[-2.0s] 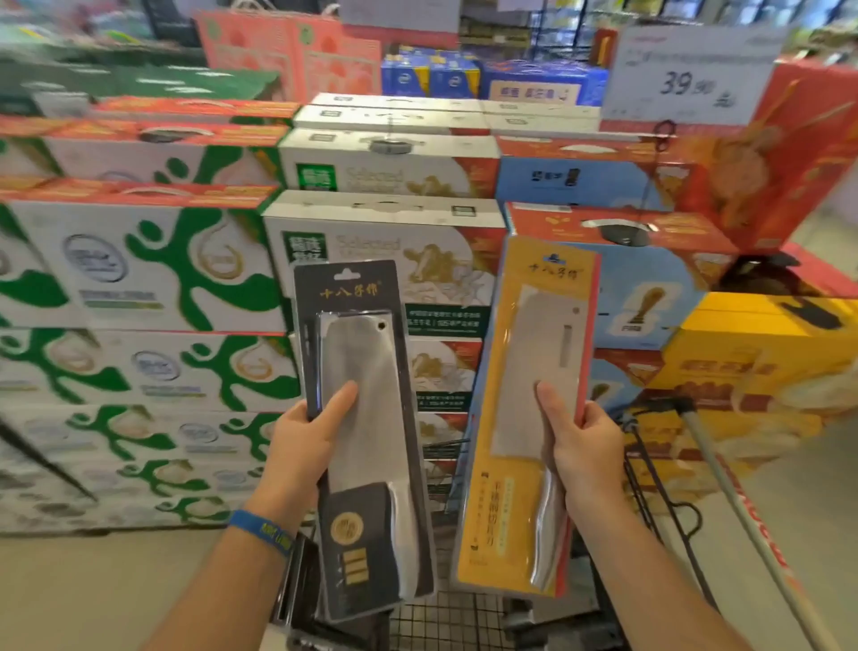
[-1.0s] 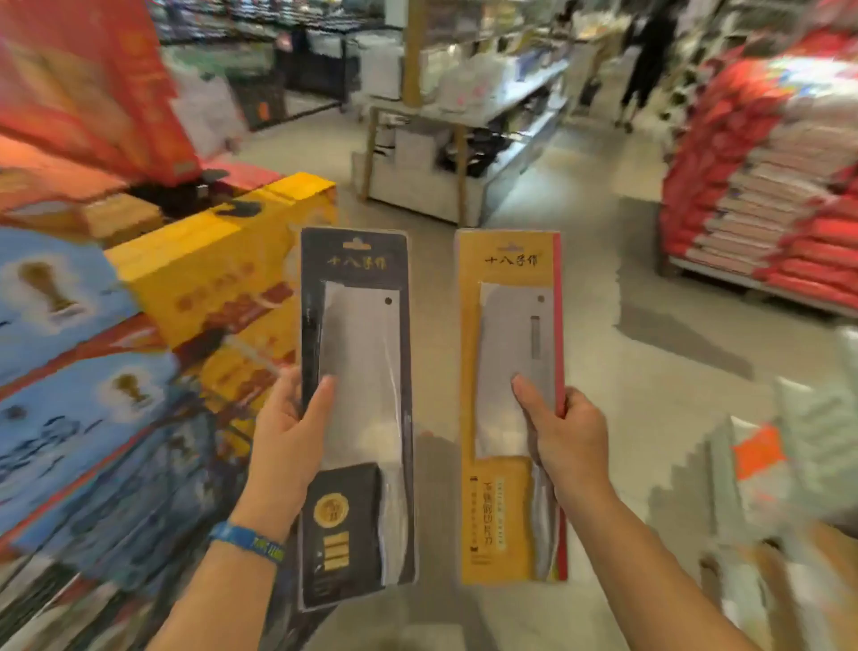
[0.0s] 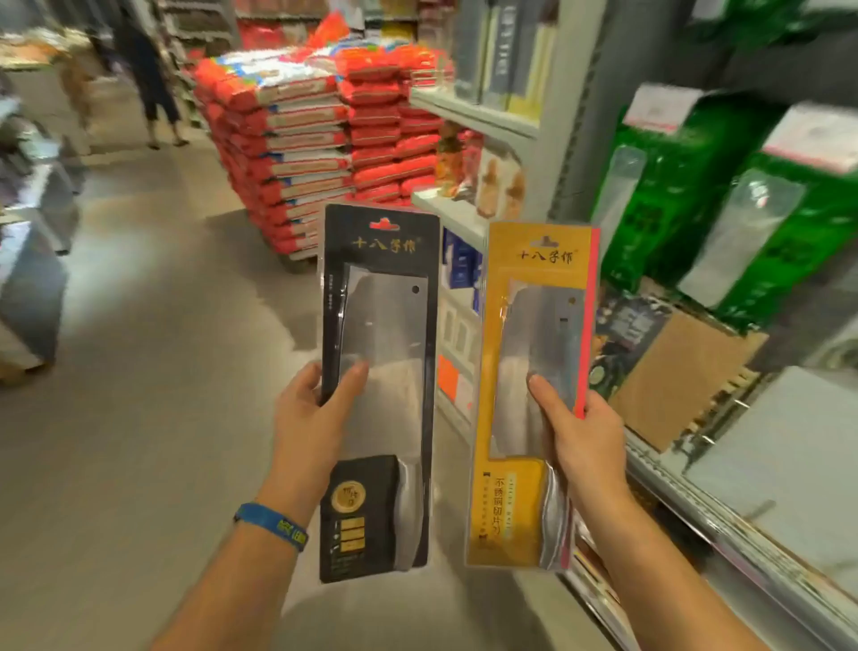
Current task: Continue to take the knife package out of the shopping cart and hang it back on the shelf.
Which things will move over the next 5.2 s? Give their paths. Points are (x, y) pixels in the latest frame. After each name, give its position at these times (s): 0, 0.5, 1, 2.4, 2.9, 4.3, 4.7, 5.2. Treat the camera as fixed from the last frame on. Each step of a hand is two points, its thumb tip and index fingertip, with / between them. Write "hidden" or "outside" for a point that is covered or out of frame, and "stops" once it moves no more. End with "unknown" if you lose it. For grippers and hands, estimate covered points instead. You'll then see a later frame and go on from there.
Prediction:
cleaver in black package: (378, 392) (508, 340) (614, 301) outside outside outside outside outside
cleaver in yellow package: (531, 396) (672, 376) (759, 343) outside outside outside outside outside
left hand: (360, 366)/(355, 361) (504, 312)/(502, 319) (607, 280)/(605, 285) outside outside outside outside outside
right hand: (535, 378)/(537, 388) (661, 368)/(681, 385) (770, 328)/(758, 364) outside unknown

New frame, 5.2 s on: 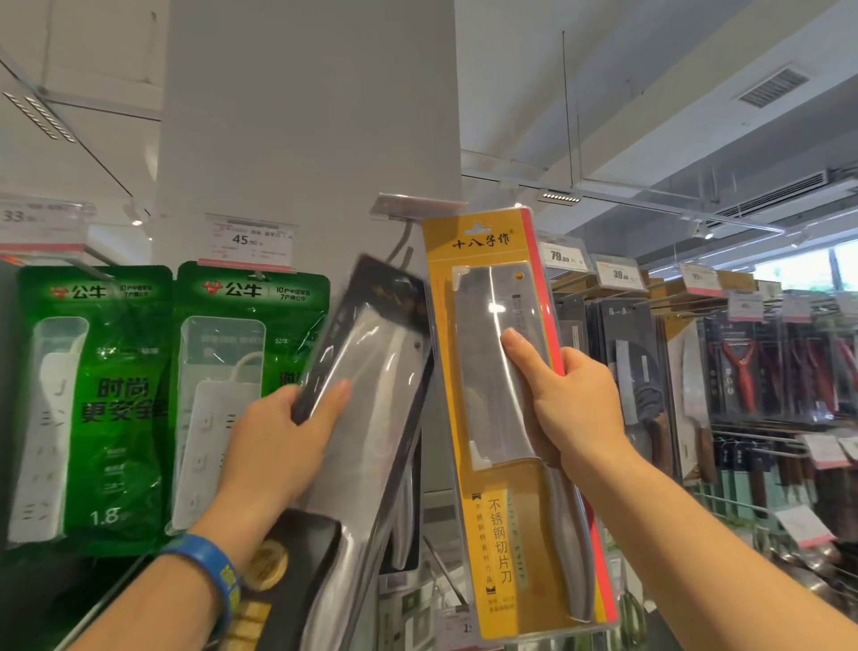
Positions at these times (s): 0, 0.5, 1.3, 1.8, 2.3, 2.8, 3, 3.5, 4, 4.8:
cleaver in black package: (342, 470) (336, 461) (334, 473) (344, 443) (344, 451) (354, 455) (354, 442) (385, 431) (376, 450) (376, 450)
cleaver in yellow package: (516, 419) (505, 427) (488, 439) (496, 443) (496, 448) (492, 450) (477, 466) (486, 449) (466, 463) (435, 450)
hinged price tag holder: (420, 207) (420, 207) (420, 207) (420, 207) (420, 207) (420, 207) (420, 207) (420, 207) (432, 211) (440, 225)
left hand: (340, 382)/(328, 413) (334, 369)/(324, 409) (339, 374)/(323, 416) (359, 352)/(334, 400) (369, 359)/(343, 402) (347, 355)/(339, 390) (351, 366)/(343, 400) (398, 326)/(340, 268) (405, 198)/(398, 194) (405, 208)/(387, 212)
right hand: (510, 332)/(527, 381) (509, 345)/(520, 390) (496, 357)/(499, 396) (507, 365)/(510, 404) (508, 368)/(508, 402) (501, 374)/(504, 411) (485, 391)/(488, 417) (495, 370)/(497, 400) (466, 392)/(475, 424) (441, 373)/(447, 414)

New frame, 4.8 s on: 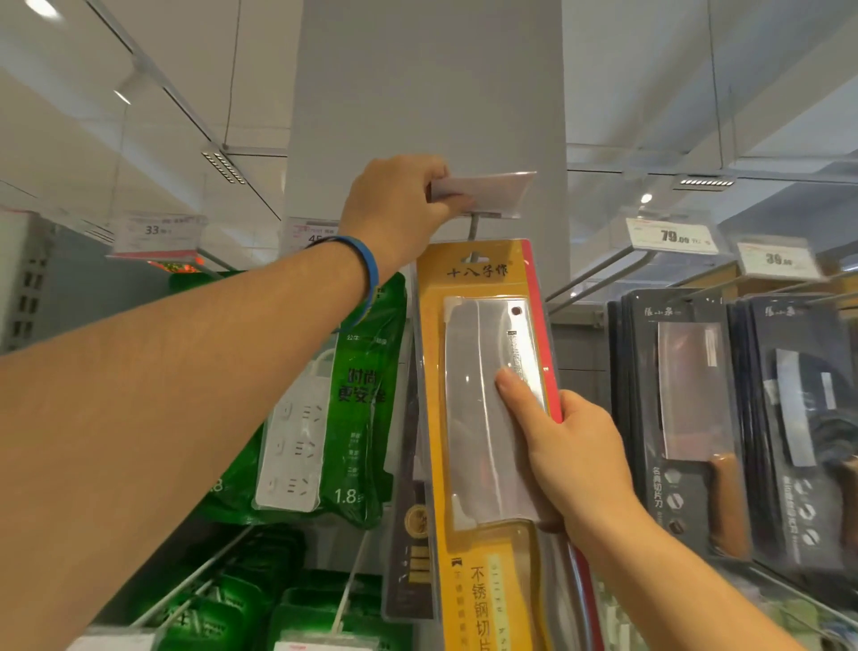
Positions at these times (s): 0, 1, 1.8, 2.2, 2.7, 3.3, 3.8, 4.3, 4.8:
cleaver in yellow package: (499, 463) (502, 459) (506, 461) (511, 459) (493, 461) (501, 459) (480, 453) (459, 441) (461, 443)
hinged price tag holder: (483, 192) (487, 203) (484, 206) (486, 204) (487, 207) (489, 208) (487, 210) (487, 213) (485, 218)
left hand: (470, 189)/(450, 197) (474, 200)/(454, 205) (471, 204)/(453, 203) (470, 207)/(453, 206) (469, 210)/(457, 209) (468, 209)/(457, 208) (465, 212)/(456, 210) (460, 214)/(453, 210) (453, 220)/(459, 208)
right hand: (504, 374)/(520, 423) (512, 368)/(532, 427) (521, 370)/(527, 426) (529, 369)/(534, 425) (520, 367)/(509, 419) (524, 366)/(516, 414) (494, 364)/(502, 407) (471, 370)/(489, 410) (472, 377)/(488, 403)

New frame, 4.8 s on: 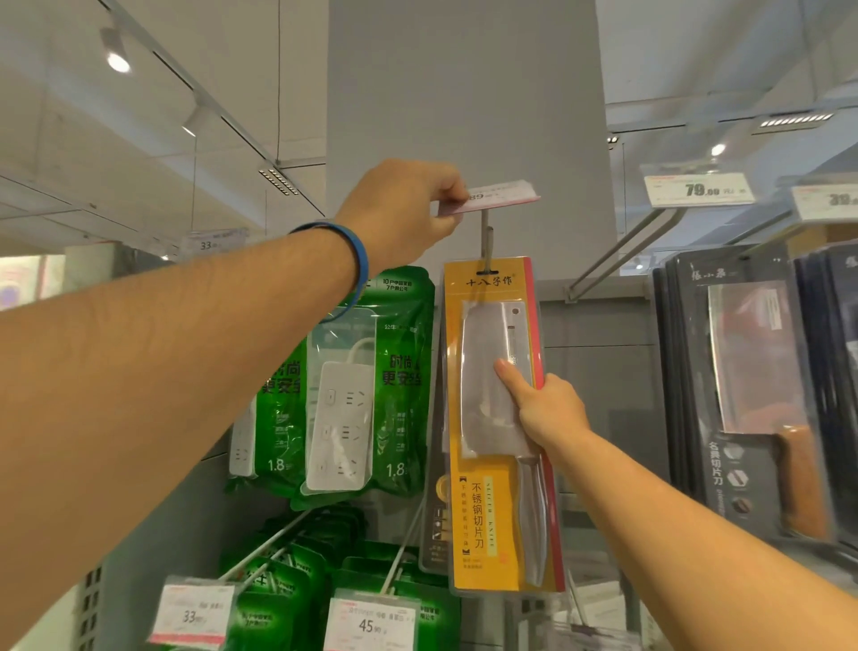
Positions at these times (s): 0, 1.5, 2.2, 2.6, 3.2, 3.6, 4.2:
cleaver in yellow package: (500, 424) (482, 509) hidden hidden hidden hidden hidden
left hand: (459, 204)/(465, 192) outside unknown
right hand: (499, 358)/(523, 383) outside unknown

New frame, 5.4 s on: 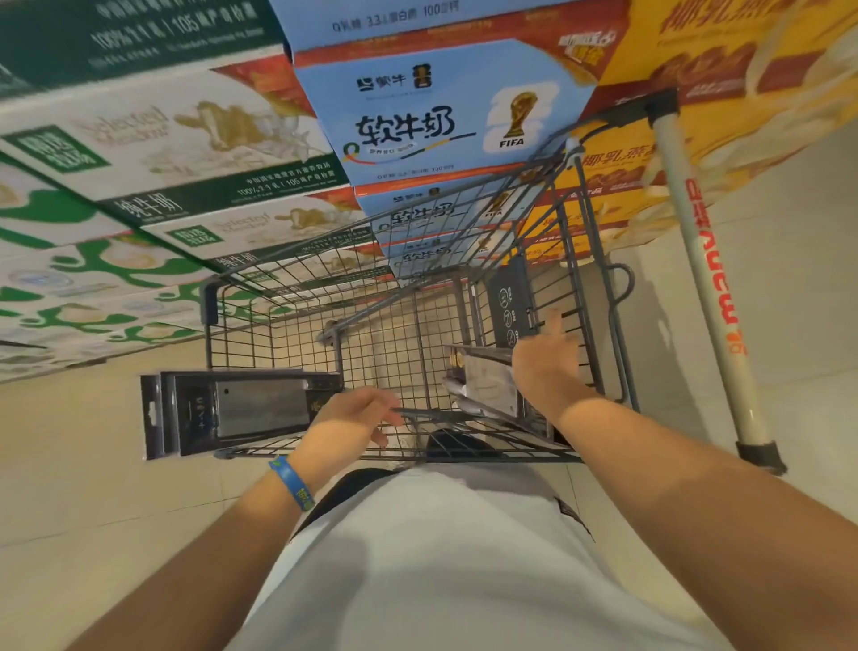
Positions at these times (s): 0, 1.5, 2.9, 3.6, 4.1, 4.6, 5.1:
cleaver in black package: (496, 376) (487, 376) (449, 330) (272, 205) (267, 172) (535, 282) outside
cleaver in black package: (485, 395) (475, 401) (445, 366) (152, 245) (30, 205) (183, 199) outside
left hand: (387, 394)/(400, 401) (350, 410)/(371, 413) (378, 362)/(371, 325) (230, 269)/(234, 259) outside/(139, 165) (135, 203)/(211, 234) outside/(784, 574)
right hand: (536, 372)/(543, 375) (512, 394)/(524, 385) (480, 324)/(454, 292) outside (132, 208)/(181, 148) (456, 365)/(519, 316) outside

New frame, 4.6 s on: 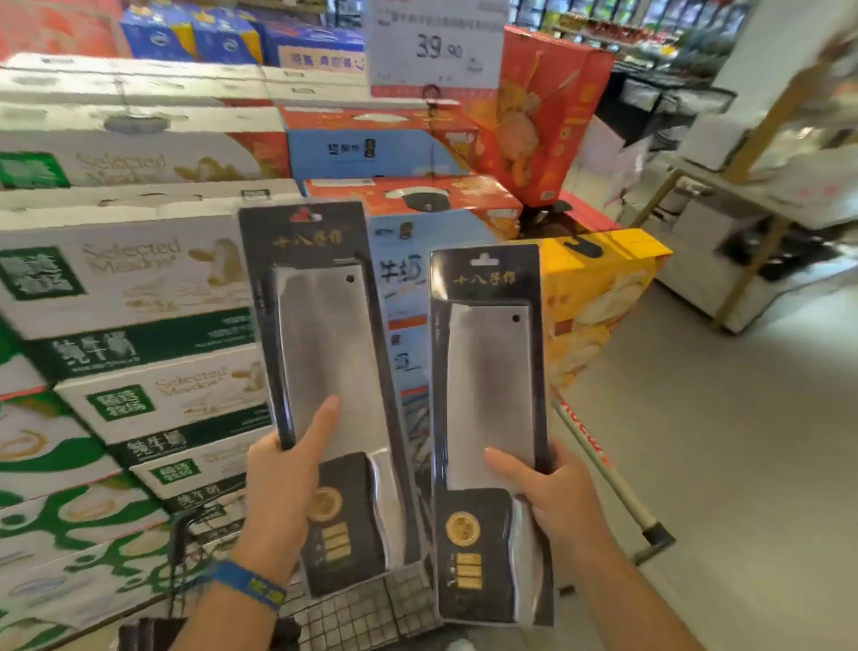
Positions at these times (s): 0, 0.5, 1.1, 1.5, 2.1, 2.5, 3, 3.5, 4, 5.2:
cleaver in black package: (491, 432) outside outside hidden hidden hidden hidden hidden hidden hidden
cleaver in black package: (332, 400) (697, 475) outside outside hidden hidden hidden hidden hidden hidden
left hand: (330, 399)/(333, 419) (736, 504)/(645, 509) outside outside unknown
right hand: (483, 456)/(498, 435) outside unknown

